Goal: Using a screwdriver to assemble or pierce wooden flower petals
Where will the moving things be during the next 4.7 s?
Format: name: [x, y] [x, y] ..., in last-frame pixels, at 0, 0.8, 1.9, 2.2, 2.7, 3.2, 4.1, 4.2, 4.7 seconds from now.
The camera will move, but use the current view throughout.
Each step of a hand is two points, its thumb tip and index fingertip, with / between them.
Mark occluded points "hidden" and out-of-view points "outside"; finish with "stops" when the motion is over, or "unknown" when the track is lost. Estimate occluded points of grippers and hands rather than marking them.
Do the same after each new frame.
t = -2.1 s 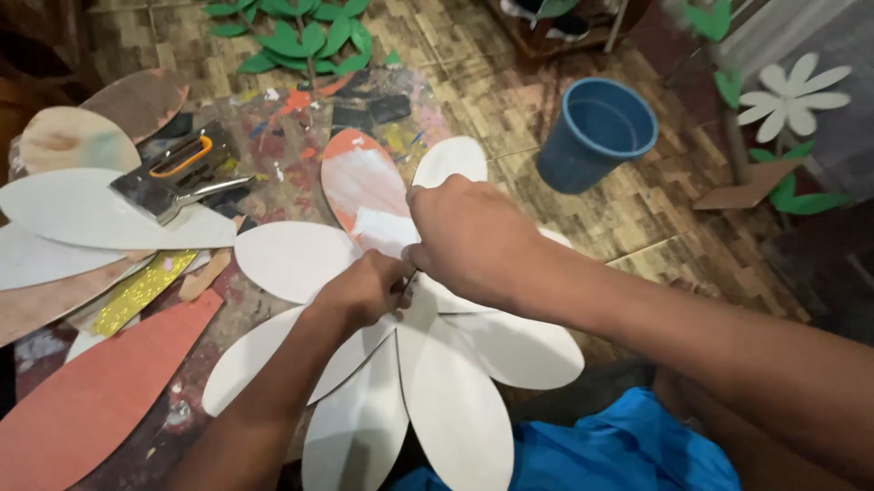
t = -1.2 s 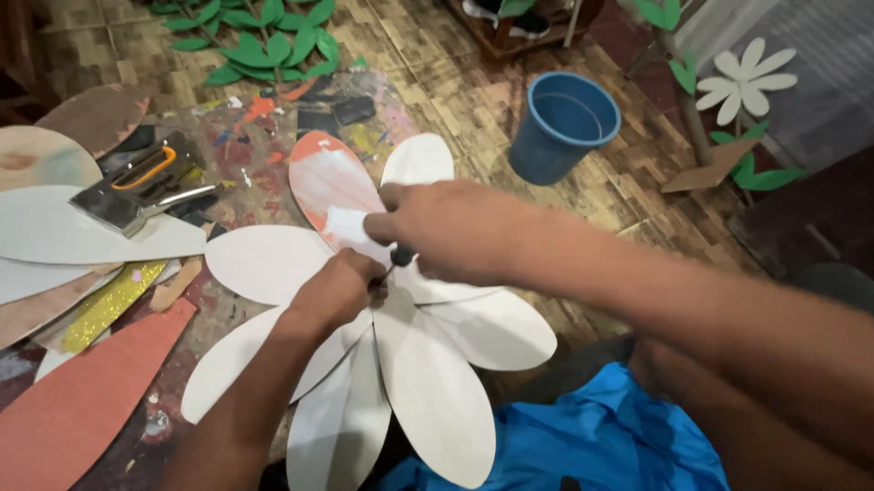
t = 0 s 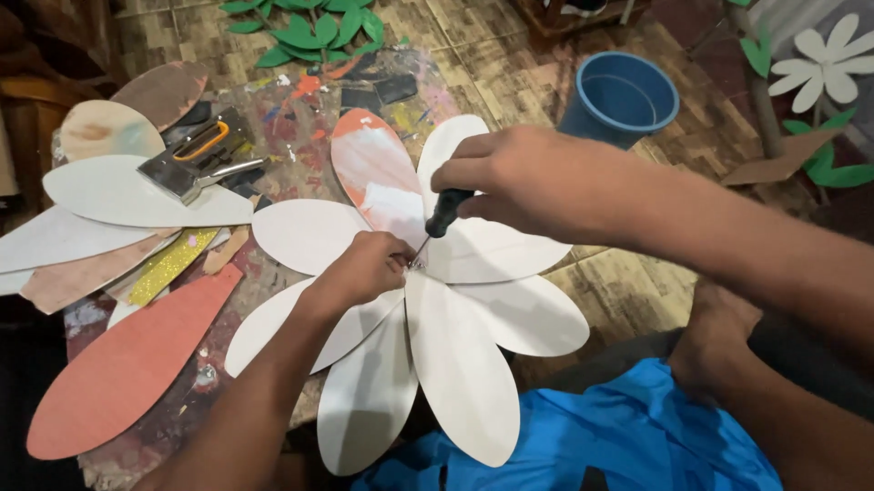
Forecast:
green-handled screwdriver: [440, 221] [420, 216] [418, 220] [422, 228] [438, 230] [424, 224] [438, 226] [439, 230] [433, 224]
left hand: [389, 273]/[409, 257] [388, 274]/[405, 263] [392, 280]/[408, 266] [403, 274]/[412, 264] [405, 274]/[411, 265] [404, 273]/[405, 269] [418, 277]/[412, 269] [415, 278]/[415, 268] [411, 284]/[415, 269]
right hand: [478, 214]/[446, 189] [426, 204]/[448, 168] [443, 210]/[447, 171] [478, 214]/[429, 179] [434, 184]/[503, 197] [456, 212]/[445, 177] [429, 189]/[491, 179] [426, 189]/[484, 184] [454, 215]/[455, 168]

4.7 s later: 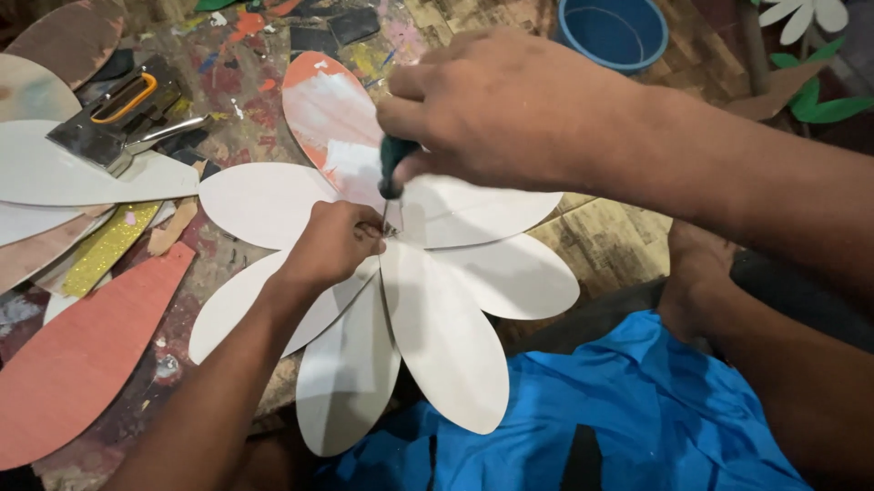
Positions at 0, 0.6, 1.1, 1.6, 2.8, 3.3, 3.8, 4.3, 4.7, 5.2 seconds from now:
green-handled screwdriver: [391, 183] [392, 177] [399, 186] [395, 179] [386, 162] [391, 173] [391, 171] [388, 169] [386, 165] [399, 176]
right hand: [415, 171]/[413, 113] [425, 144]/[389, 128] [396, 173]/[386, 86] [392, 147]/[439, 119] [391, 150]/[405, 102] [365, 116]/[457, 124] [401, 142]/[418, 101] [359, 116]/[395, 94] [403, 129]/[388, 104] [383, 120]/[448, 115]

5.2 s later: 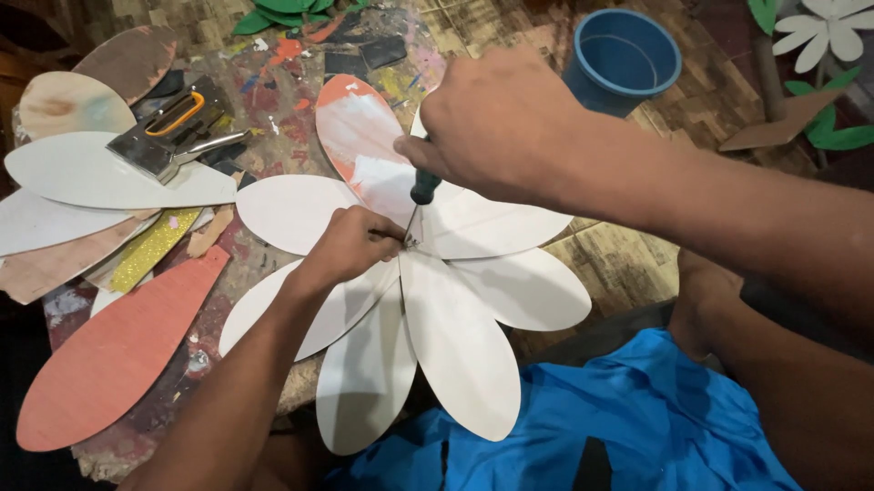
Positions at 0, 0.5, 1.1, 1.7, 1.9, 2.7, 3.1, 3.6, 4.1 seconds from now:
green-handled screwdriver: [423, 190] [408, 198] [399, 221] [405, 224] [385, 230] [378, 173] [415, 187] [428, 188] [421, 200]
right hand: [410, 139]/[470, 134] [417, 196]/[397, 154] [387, 189]/[435, 151] [435, 221]/[449, 211] [426, 223]/[446, 234] [385, 178]/[364, 148] [395, 171]/[429, 148] [456, 184]/[424, 160] [401, 176]/[454, 162]

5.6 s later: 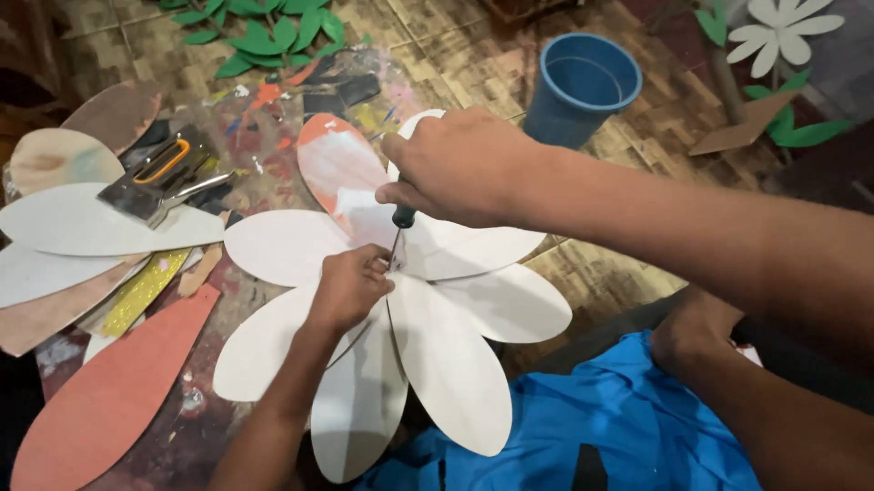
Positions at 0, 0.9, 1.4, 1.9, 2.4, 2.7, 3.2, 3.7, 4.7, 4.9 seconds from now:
green-handled screwdriver: [403, 217] [403, 220] [397, 197] [400, 229] [401, 214] [399, 209] [396, 220] [399, 207] stops
left hand: [388, 292]/[390, 262] [387, 277]/[382, 274] [390, 271]/[384, 274] stops
right hand: [389, 191]/[424, 165] [382, 204]/[393, 171] [419, 170]/[383, 147] [388, 204]/[425, 184] [396, 205]/[387, 175] [392, 196]/[417, 171] [370, 192]/[417, 173] [376, 184]/[416, 167] [409, 180]/[406, 153] [371, 178]/[414, 147]

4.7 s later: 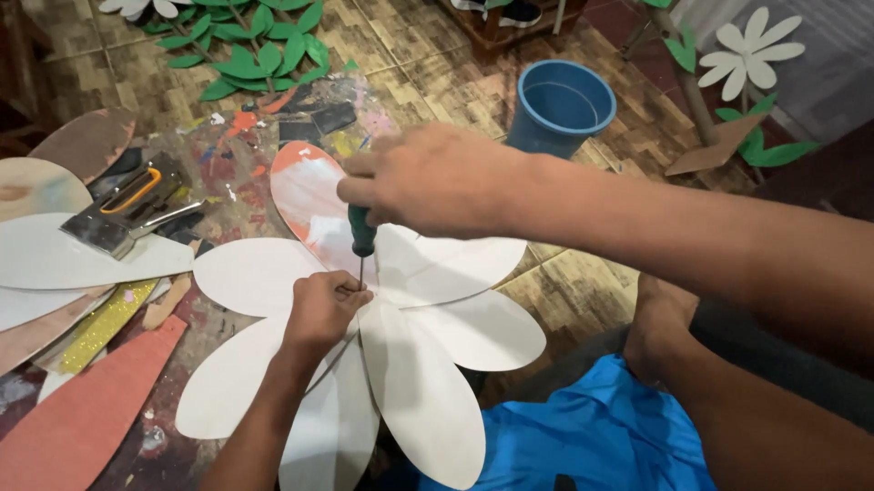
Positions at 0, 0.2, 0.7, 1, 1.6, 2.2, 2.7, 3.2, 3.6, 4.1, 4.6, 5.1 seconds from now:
green-handled screwdriver: [363, 240] [361, 243] [360, 233] [363, 235] [364, 236] [360, 235] [360, 240] [367, 247] [365, 256] [359, 261] [358, 263] [367, 267]
left hand: [368, 299]/[361, 293] [367, 303]/[361, 296] [376, 258]/[358, 226] [371, 263]/[361, 244] [362, 265]/[359, 237] [364, 264]/[354, 236] [359, 307]/[362, 299] [362, 304]/[361, 305] [359, 303]/[360, 302] stops
right hand: [375, 218]/[371, 192] [337, 218]/[382, 185] [323, 203]/[386, 189] [352, 215]/[353, 187] [336, 199]/[402, 206] [366, 200]/[360, 194] [348, 215]/[394, 199] [380, 240]/[375, 219] [363, 254]/[382, 228] [357, 262]/[373, 234] [347, 256]/[364, 232] [365, 269]/[380, 245]

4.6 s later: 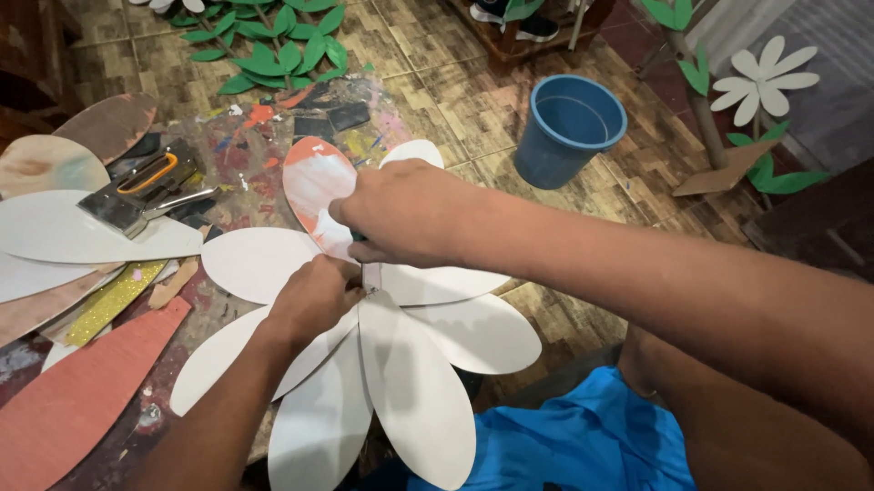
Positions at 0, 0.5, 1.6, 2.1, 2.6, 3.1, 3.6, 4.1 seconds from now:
green-handled screwdriver: [361, 254] [368, 258] [374, 265] [376, 259] [390, 259] [401, 227] [364, 241] [370, 232]
left hand: [356, 295]/[356, 293] [356, 299]/[356, 292] [374, 300]/[365, 296] [375, 293]/[367, 291] [375, 292]/[369, 286] [363, 268]/[364, 282] [365, 304]/[373, 303] [351, 288]/[372, 300]
right hand: [350, 246]/[368, 225] [367, 260]/[383, 239] [376, 258]/[378, 241] [378, 261]/[381, 244] [402, 259]/[404, 242] [419, 231]/[414, 203] [347, 228]/[372, 207] [356, 212]/[378, 197]

